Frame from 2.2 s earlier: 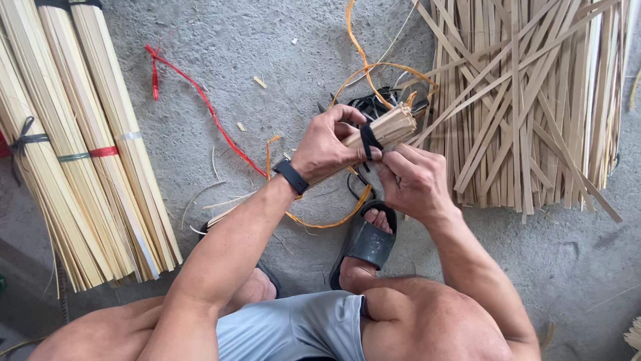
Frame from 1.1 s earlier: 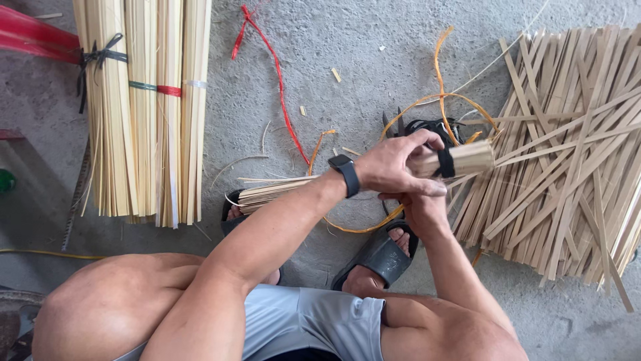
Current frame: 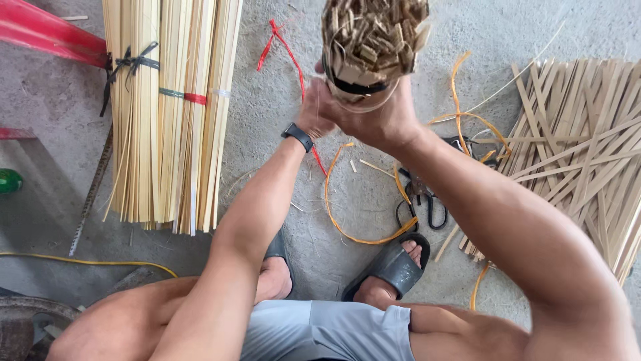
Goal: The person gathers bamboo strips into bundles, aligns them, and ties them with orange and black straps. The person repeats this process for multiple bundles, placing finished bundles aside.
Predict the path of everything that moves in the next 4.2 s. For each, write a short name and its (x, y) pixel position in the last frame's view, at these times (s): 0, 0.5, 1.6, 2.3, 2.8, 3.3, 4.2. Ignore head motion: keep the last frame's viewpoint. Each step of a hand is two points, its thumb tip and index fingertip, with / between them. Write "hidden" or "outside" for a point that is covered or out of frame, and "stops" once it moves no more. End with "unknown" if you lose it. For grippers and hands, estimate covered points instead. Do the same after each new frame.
short bamboo strip bundle with black and orange ties: (363, 65) (408, 58) (387, 66) (348, 59) (417, 68) (358, 64) (314, 52)
left hand: (364, 102)/(355, 70) (394, 139)/(389, 117) (407, 90)/(407, 75) (357, 69)/(372, 58) (395, 128)/(399, 91) (375, 105)/(375, 71) (329, 89)/(315, 71)
right hand: (310, 90)/(320, 66) (412, 10)/(411, 4) (395, 134)/(386, 157) (434, 105)/(453, 73) unknown

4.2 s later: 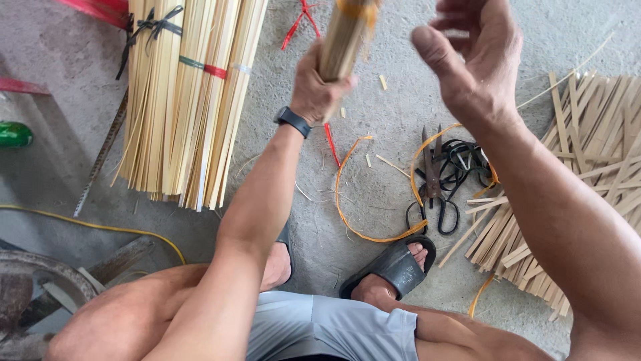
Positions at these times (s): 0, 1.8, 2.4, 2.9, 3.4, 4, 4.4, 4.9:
short bamboo strip bundle with black and orange ties: (346, 35) (278, 50) stops
bunch of untied bamboo strips: hidden hidden hidden hidden hidden (599, 216) (590, 206) (555, 181)
left hand: (355, 77)/(343, 56) (433, 163)/(431, 133) (456, 176)/(483, 163) (433, 149)/(434, 150) (464, 180)/(487, 167) (455, 224)/(456, 212) (493, 238)/(483, 208) (572, 217)/(550, 201)
right hand: (418, 47)/(439, 19) outside (553, 131)/outside (597, 206)/outside (606, 222)/outside (566, 227)/(623, 239) (559, 225)/(595, 230) (504, 235)/(561, 227)

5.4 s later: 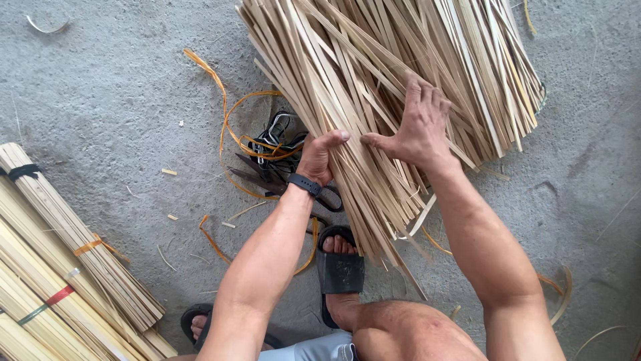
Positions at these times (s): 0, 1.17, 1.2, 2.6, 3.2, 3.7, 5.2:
bunch of untied bamboo strips: (330, 115) (325, 120) (324, 121) (226, 145) (206, 166) (187, 181) outside
left hand: (343, 135)/(347, 125) (344, 138)/(347, 131) (343, 139)/(346, 132) (249, 165)/(244, 140) (231, 191)/(231, 136) (225, 197)/(225, 153) (82, 187)/(10, 157)
right hand: (368, 141)/(409, 78) (394, 120)/(409, 108) (393, 119)/(408, 108) (408, 102)/(435, 82) (250, 184)/(264, 144) (196, 162)/(201, 156) outside

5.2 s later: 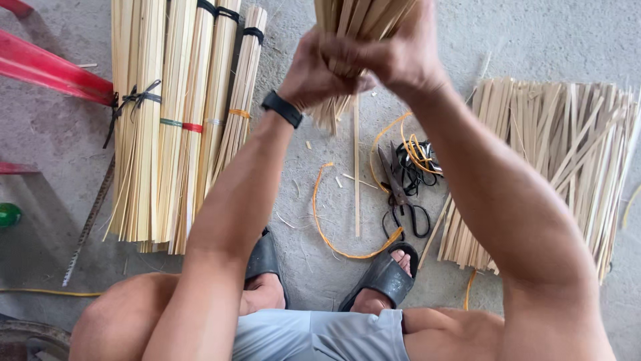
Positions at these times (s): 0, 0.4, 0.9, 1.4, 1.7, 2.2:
bunch of untied bamboo strips: (351, 45) (352, 44) (362, 41) (375, 90) (379, 94) (351, 83)
left hand: (379, 81)/(374, 33) (370, 82)/(349, 19) (376, 92)/(369, 57) (385, 142)/(390, 120) (381, 148)/(390, 116) (378, 118)/(373, 101)
right hand: (327, 60)/(335, 14) (324, 72)/(333, 28) (328, 54)/(336, 28) outside (395, 12)/(388, 13) (365, 65)/(389, 48)

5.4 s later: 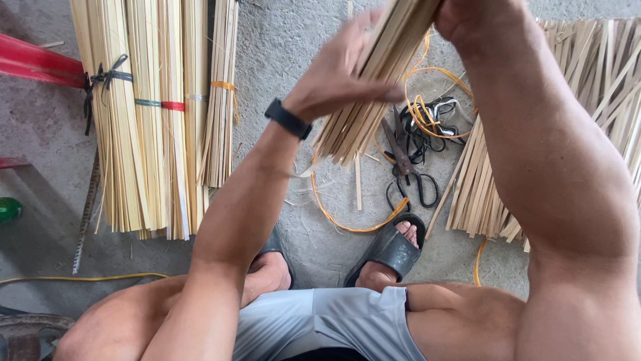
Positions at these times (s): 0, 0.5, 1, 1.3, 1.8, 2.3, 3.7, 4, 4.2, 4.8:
bunch of untied bamboo strips: (386, 55) (311, 49) (236, 43) (287, 53) (303, 72) (332, 69) (351, 79) (305, 80) (314, 80) (381, 92)
orange plastic strap: (332, 220) (332, 220) (332, 220) (332, 220) (332, 220) (332, 220) (332, 220) (332, 220) (324, 211) (437, 100)
single bamboo strip: (358, 165) (358, 165) (358, 165) (358, 165) (350, 81) hidden hidden hidden hidden hidden

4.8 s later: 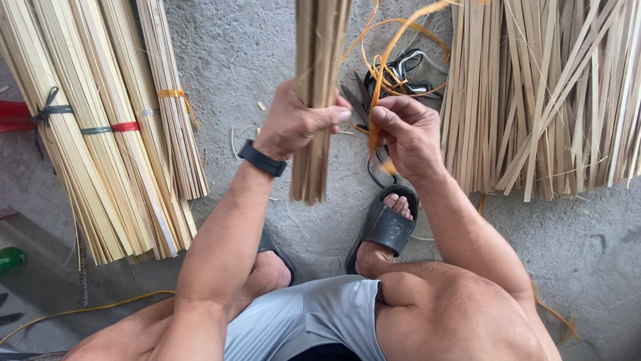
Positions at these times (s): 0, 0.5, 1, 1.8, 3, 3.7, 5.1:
bunch of untied bamboo strips: (320, 65) (355, 69) (339, 71) (346, 70) (73, 44) (25, 55) (370, 28)
orange plastic strap: (386, 60) (404, 64) (396, 64) (403, 66) (291, 52) (38, 0) (280, 51)
left hand: (347, 111)/(344, 104) (367, 122)/(368, 110) (361, 118)/(361, 107) (365, 116)/(361, 106) outside outside/(15, 31) (310, 105)/(316, 83)
right hand: (381, 110)/(382, 105) (389, 109)/(382, 109) (377, 117)/(373, 118) (377, 117)/(376, 118) (472, 122)/(464, 127) (460, 134)/(451, 138) (331, 107)/(325, 104)

